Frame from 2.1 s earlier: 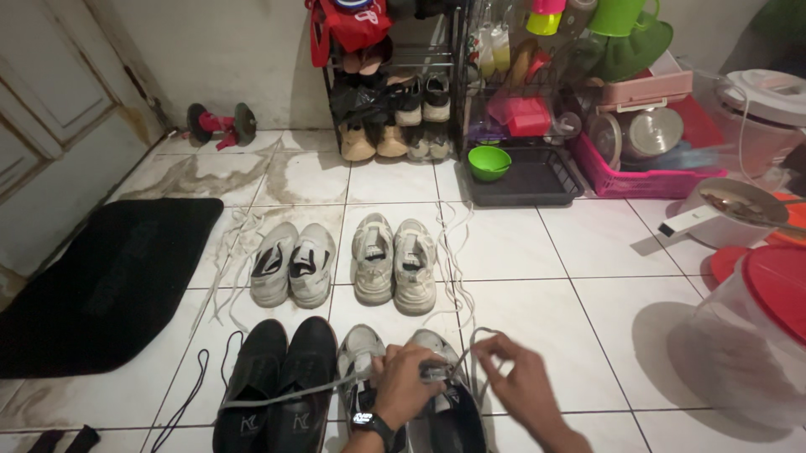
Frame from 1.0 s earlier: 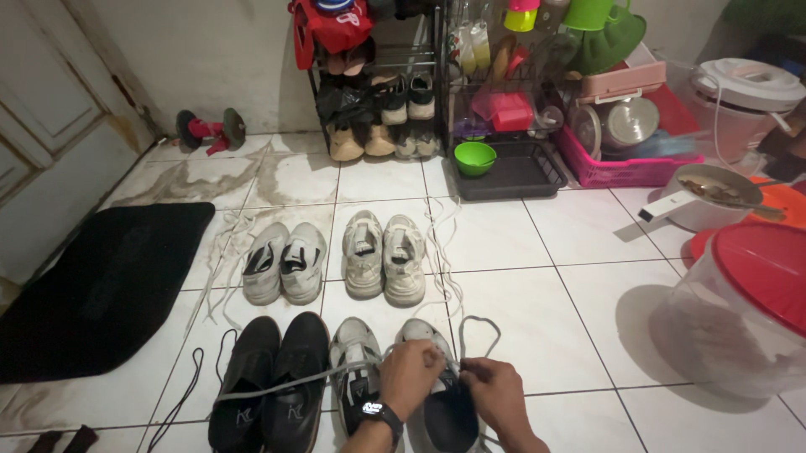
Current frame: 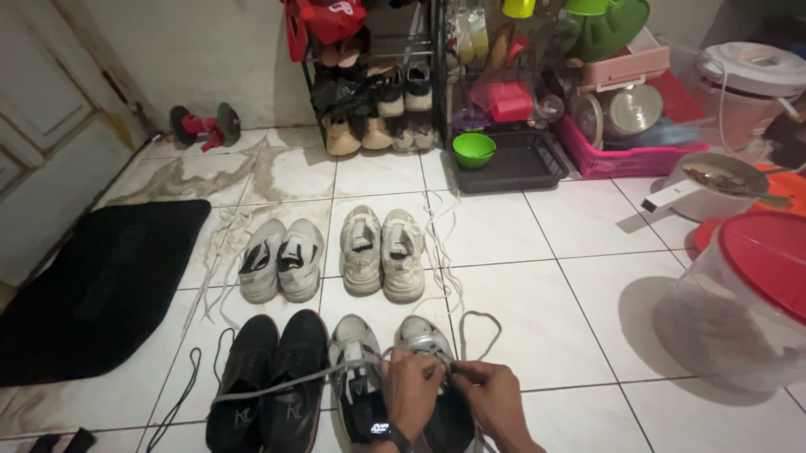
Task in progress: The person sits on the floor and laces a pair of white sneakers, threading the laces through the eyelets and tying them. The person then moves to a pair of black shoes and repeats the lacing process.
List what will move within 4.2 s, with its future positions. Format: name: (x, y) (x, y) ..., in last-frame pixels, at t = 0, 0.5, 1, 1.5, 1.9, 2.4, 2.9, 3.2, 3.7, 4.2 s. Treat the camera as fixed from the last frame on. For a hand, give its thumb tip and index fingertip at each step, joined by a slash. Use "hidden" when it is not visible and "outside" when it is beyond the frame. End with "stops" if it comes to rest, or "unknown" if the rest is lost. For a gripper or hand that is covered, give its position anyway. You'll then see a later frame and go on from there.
gray shoelace: (447, 367) (451, 363) (498, 345) (481, 371) (474, 352) (455, 365) (446, 361) (447, 361) (442, 365) (445, 370)
left hand: (444, 365)/(442, 365) (451, 366)/(442, 347) (451, 381)/(448, 333) (460, 381)/(434, 318) (452, 388)/(436, 324) (418, 369)/(409, 370) (436, 385)/(427, 355) (430, 393)/(433, 367) (426, 386)/(415, 366) (425, 387)/(415, 357)
right hand: (457, 379)/(458, 368) (458, 365)/(451, 365) (624, 303)/(608, 304) (472, 365)/(471, 384) (494, 338)/(488, 344) (465, 365)/(482, 357) (443, 388)/(454, 350) (451, 398)/(452, 349) (451, 397)/(446, 367) (452, 397)/(462, 380)

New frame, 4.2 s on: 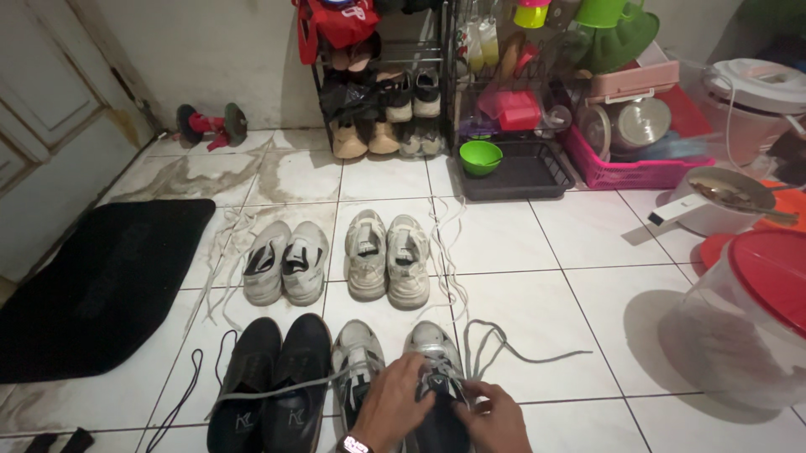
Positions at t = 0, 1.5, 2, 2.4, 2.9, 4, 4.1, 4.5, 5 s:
gray shoelace: (451, 376) (534, 288) (534, 267) (551, 261) (560, 247) (427, 357) (421, 361) (419, 370) (419, 370)
left hand: (432, 394)/(422, 363) (565, 244)/(571, 235) (504, 329)/(495, 315) (569, 256)/(557, 243) (629, 154)/(612, 145) (414, 382)/(406, 371) (412, 375)/(403, 355) (405, 381)/(400, 363) (408, 377)/(405, 366)
right hand: (456, 404)/(466, 387) (572, 203)/(571, 190) (594, 171)/(595, 166) (609, 162)/(610, 156) (666, 148)/(597, 152) (438, 368)/(440, 368) (432, 376)/(435, 376) (430, 386)/(433, 385) (425, 385)/(429, 382)

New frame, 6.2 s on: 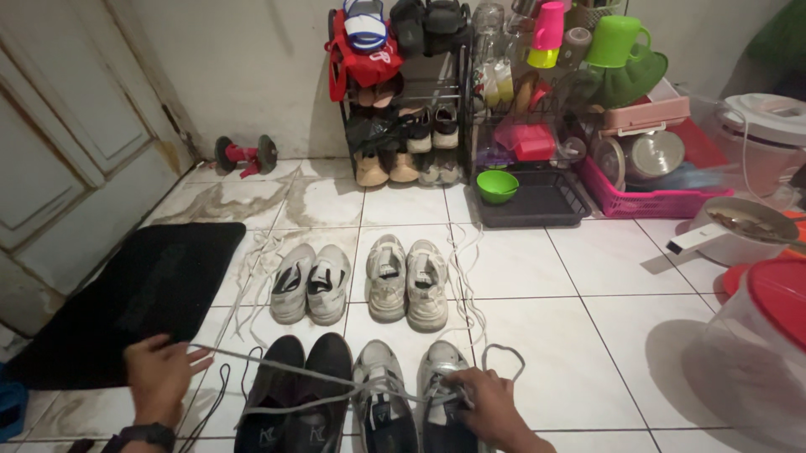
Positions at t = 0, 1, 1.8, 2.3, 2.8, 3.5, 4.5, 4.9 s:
gray shoelace: (353, 384) (442, 339) (483, 315) (451, 377) (459, 391) stops
left hand: (183, 349)/(163, 340) (415, 322)/(421, 335) (505, 238)/(520, 241) (448, 299)/(455, 289) (457, 396)/(451, 380) (459, 404)/(454, 396) (456, 410)/(453, 408) (461, 408)/(452, 412)
right hand: (454, 418)/(444, 380) (446, 305)/(440, 293) (526, 223)/(533, 181) (474, 398)/(474, 374) (474, 416)/(475, 393) (476, 412)/(469, 398) stops

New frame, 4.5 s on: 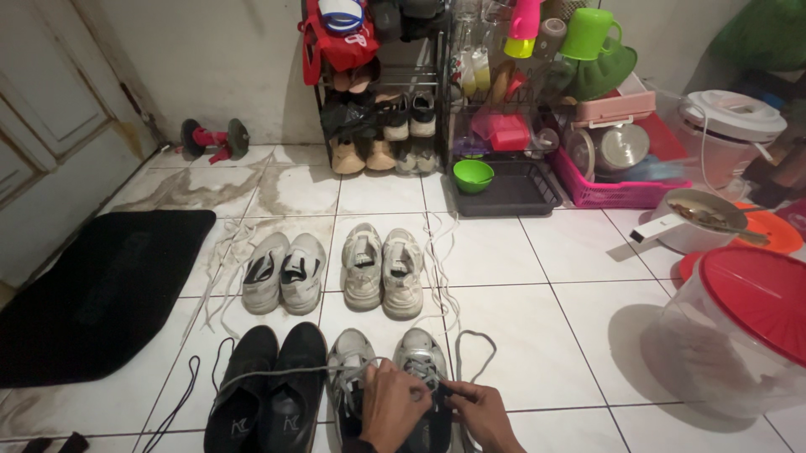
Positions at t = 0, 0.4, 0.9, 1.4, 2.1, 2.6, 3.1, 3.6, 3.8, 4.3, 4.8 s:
gray shoelace: (426, 375) (427, 374) (439, 380) (486, 381) (445, 382) (438, 382) (436, 383) (452, 372) (455, 350) (466, 303) (466, 287)
left hand: (427, 395)/(424, 394) (432, 393)/(423, 397) (435, 399)/(423, 355) (431, 400)/(400, 342) (415, 397)/(388, 350) (404, 388)/(405, 374) (394, 381)/(390, 364) (419, 359)/(415, 354) (452, 351)/(449, 348) (477, 286)/(475, 278) (479, 221)/(485, 216)
right hand: (451, 398)/(442, 386) (449, 398)/(442, 386) (460, 381)/(454, 384) (623, 358)/(618, 360) (462, 371)/(459, 383) (465, 374)/(455, 389) (458, 388)/(457, 385) (472, 346)/(464, 347) (474, 320)/(468, 314) (476, 223)/(465, 226) (528, 174)/(479, 173)

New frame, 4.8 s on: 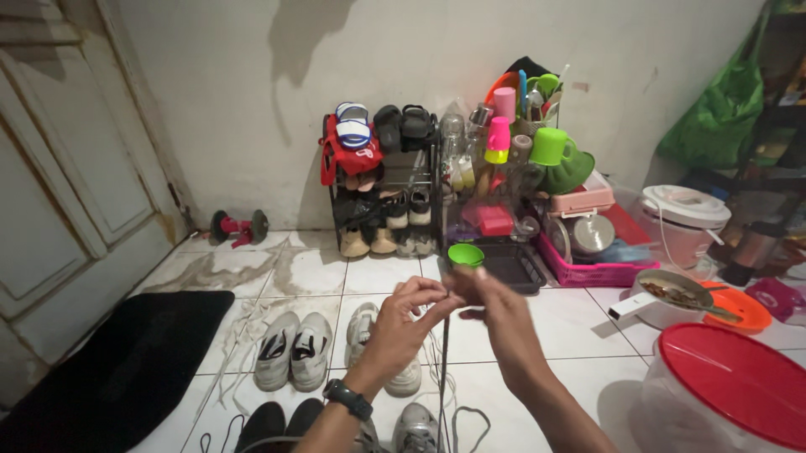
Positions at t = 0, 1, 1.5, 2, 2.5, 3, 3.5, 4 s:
gray shoelace: (445, 352) (416, 435) (409, 450) (406, 452) (355, 436) (345, 450) (409, 405) (444, 378)
left hand: (452, 306)/(457, 302) outside/(402, 452) outside outside (272, 401)/(271, 398) (245, 424)/(235, 414) (364, 392)/(366, 398) (460, 335)/(478, 333)
right hand: (481, 276)/(452, 273) (425, 429)/(423, 431) outside outside (421, 443)/(426, 444) (397, 450)/(397, 435) (411, 379)/(409, 359) (471, 325)/(467, 289)

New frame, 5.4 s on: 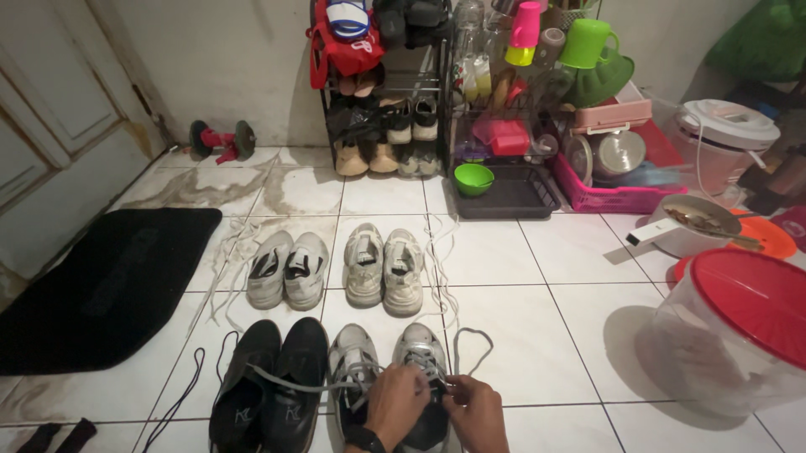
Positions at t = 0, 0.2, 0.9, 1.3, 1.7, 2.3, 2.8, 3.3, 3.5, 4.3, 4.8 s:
gray shoelace: (428, 374) (430, 376) (437, 379) (469, 379) (436, 382) (438, 378) (429, 375) (425, 371) (421, 367) (432, 302) (476, 367)
left hand: (426, 387)/(422, 386) (427, 389)/(422, 388) (431, 397)/(420, 362) (421, 401)/(407, 347) (397, 390)/(390, 380) (397, 380)/(387, 383) (408, 373)/(402, 397) (378, 337)/(380, 345) (372, 300)/(374, 312) (431, 239)/(424, 236) (353, 264)/(333, 271)
right hand: (447, 397)/(449, 379) (447, 398)/(450, 381) (454, 385)/(449, 388) (570, 342)/(567, 346) (457, 382)/(454, 404) (501, 371)/(488, 369) (458, 386)/(452, 390) (464, 343)/(462, 340) (471, 309)/(472, 301) (439, 252)/(441, 235) (497, 283)/(531, 264)

